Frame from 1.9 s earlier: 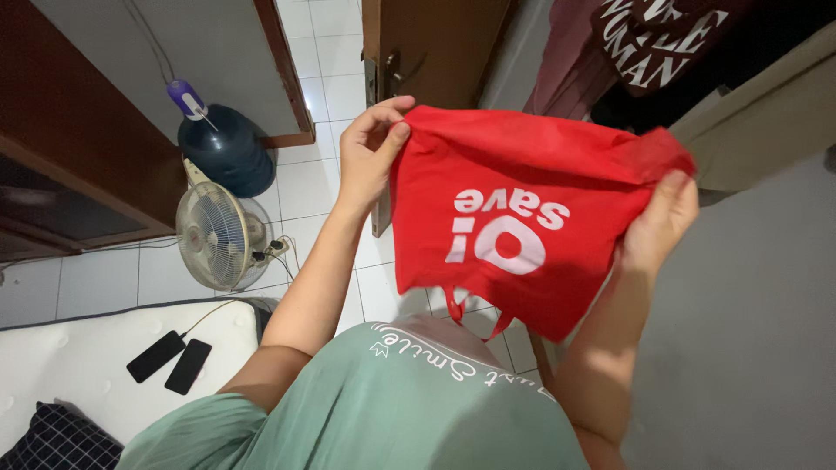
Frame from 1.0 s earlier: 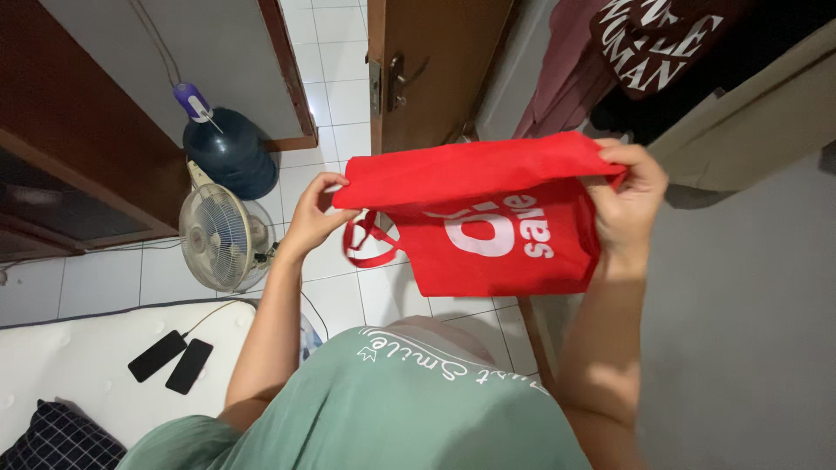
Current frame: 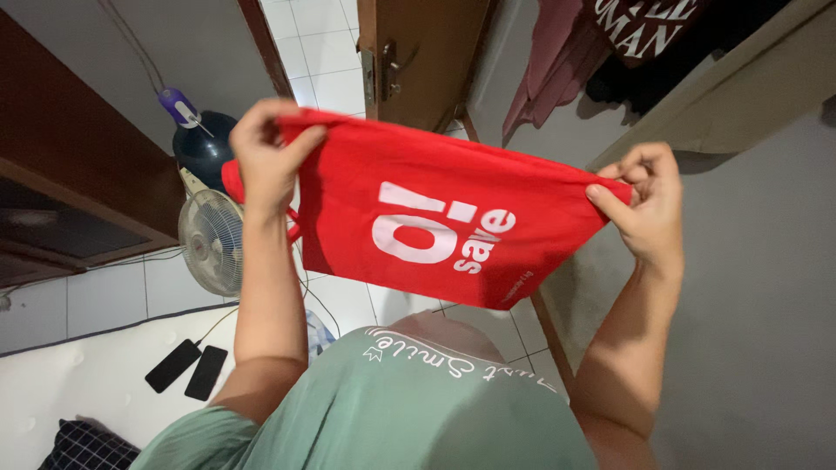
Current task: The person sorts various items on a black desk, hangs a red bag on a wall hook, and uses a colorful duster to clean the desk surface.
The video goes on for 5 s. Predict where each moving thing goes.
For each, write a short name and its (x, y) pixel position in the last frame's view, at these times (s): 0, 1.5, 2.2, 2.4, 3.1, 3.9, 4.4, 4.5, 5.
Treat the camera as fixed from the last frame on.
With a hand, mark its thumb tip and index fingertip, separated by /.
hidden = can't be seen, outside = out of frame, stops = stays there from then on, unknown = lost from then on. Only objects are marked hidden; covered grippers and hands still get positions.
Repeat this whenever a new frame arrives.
red O!save tote bag: (438, 211) (570, 55) outside outside outside outside hidden hidden hidden
left hand: (326, 133)/(305, 110) outside outside outside outside (679, 46)/(717, 17) (594, 365)/(633, 402) (573, 396)/(612, 444) outside
right hand: (590, 190)/(613, 166) outside outside outside outside (723, 149)/(769, 125) (563, 401)/(598, 439) (535, 425)/outside outside

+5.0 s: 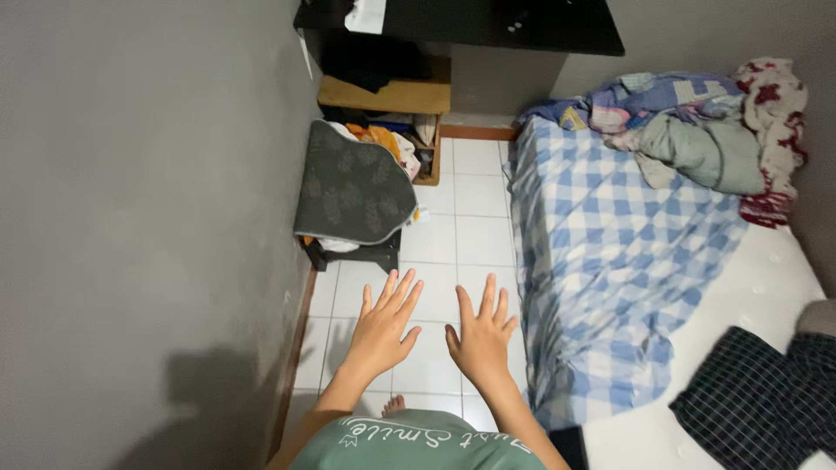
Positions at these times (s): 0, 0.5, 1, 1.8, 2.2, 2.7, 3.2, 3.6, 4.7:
silver coin: (511, 29) (511, 29) (511, 29) (511, 29) (509, 25) (500, 10) outside outside outside
blue lighter: hidden hidden (519, 16) (519, 16) (519, 16) (519, 16) (510, 14) outside outside
left hand: (417, 332)/(420, 283) (435, 219)/(439, 177) (494, 98)/(496, 64) (497, 40)/(499, 29) (507, 37)/(506, 31) (508, 24)/(505, 21) (506, 37)/(502, 33) outside outside
right hand: (449, 329)/(460, 289) (461, 210)/(472, 178) (528, 96)/(534, 67) (534, 17)/(530, 10) (517, 23)/(515, 18) (510, 20)/(509, 19) (514, 15)/(508, 9) outside outside

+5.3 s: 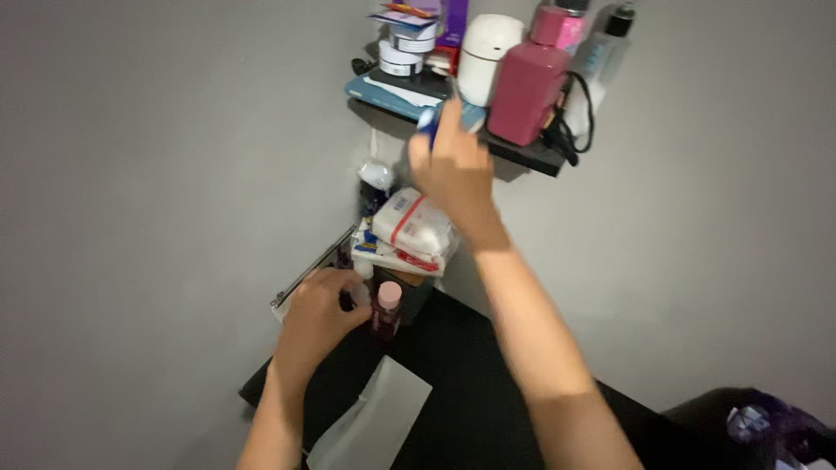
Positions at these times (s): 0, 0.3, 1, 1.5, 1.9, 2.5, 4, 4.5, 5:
silver coin: (361, 295) (348, 271) (344, 250) (346, 257) (346, 259) hidden hidden hidden hidden
blue lighter: (430, 134) (426, 122) (419, 99) (414, 82) (419, 95) (429, 96) hidden hidden hidden
small white and green tube: (427, 120) (427, 109) (426, 87) (425, 71) (422, 78) (425, 81) hidden hidden hidden
left hand: (365, 304)/(359, 286) (356, 285)/(349, 269) (352, 265)/(346, 250) (355, 272)/(349, 252) (357, 271)/(349, 255) (383, 225)/(376, 206) unknown
right hand: (426, 133)/(450, 101) (424, 67)/(433, 43) (422, 89)/(426, 64) (437, 108)/(423, 86) (440, 107)/(432, 94) (438, 151)/(437, 140) (509, 292)/(515, 276) (563, 349)/(572, 336) (470, 456)/(470, 423)

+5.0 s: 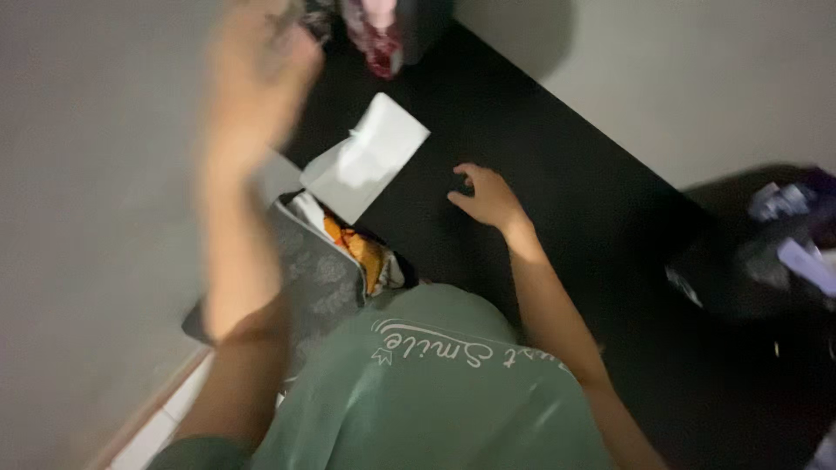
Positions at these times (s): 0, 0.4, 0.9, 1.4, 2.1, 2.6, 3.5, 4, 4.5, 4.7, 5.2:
white paper envelope: (368, 157) (366, 159) (356, 154) outside outside outside outside hidden hidden hidden hidden
left hand: (319, 50)/outside (328, 198)/(307, 201) (320, 178)/(308, 162) outside outside outside (636, 228)/(630, 218) (501, 259)/(505, 235) (370, 412)/(348, 391) outside outside
right hand: (450, 195)/(458, 168) (414, 141)/(426, 112) (404, 138)/(406, 126) outside outside outside outside (577, 247)/(566, 229) (459, 349)/(428, 346) (386, 469)/(355, 469) outside

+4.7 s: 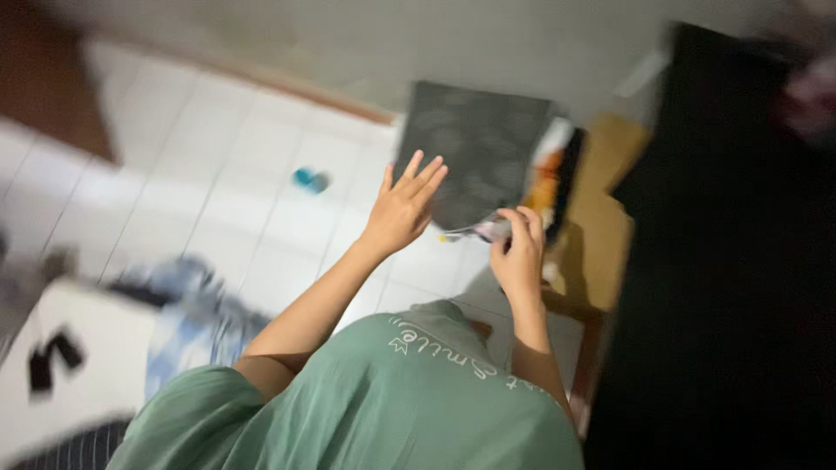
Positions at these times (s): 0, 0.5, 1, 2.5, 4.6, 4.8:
left hand: (426, 208)/(443, 170) (197, 289)/(138, 261) (202, 330)/(136, 330) outside outside outside
right hand: (506, 240)/(504, 212) (247, 261)/(213, 219) (232, 279)/(179, 254) outside unknown

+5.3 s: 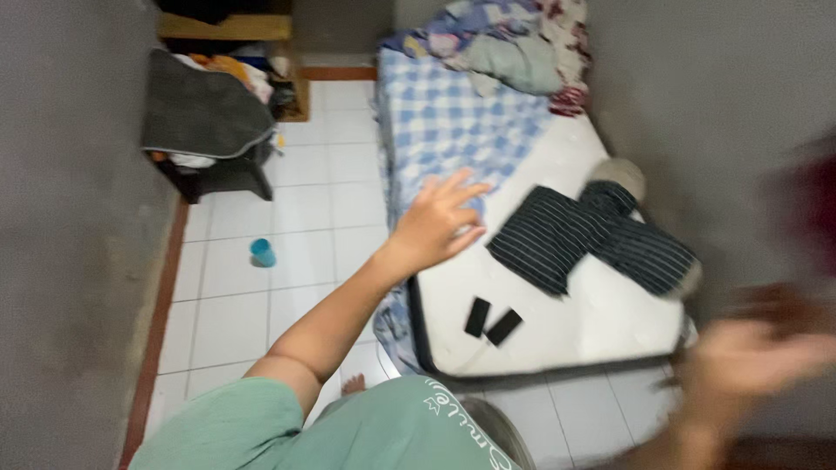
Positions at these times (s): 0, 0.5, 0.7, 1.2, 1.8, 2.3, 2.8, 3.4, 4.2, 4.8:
colorful feather duster: (803, 209) (338, 156) (315, 132) (324, 2) outside outside outside outside outside outside
left hand: (481, 238)/(478, 224) (292, 170)/(294, 162) (268, 153)/(270, 145) (293, 25)/(290, 15) outside outside outside outside outside outside
right hand: (618, 291)/(635, 274) (378, 231)/(377, 216) (359, 192)/(357, 181) (366, 63)/(359, 53) outside outside outside outside outside outside

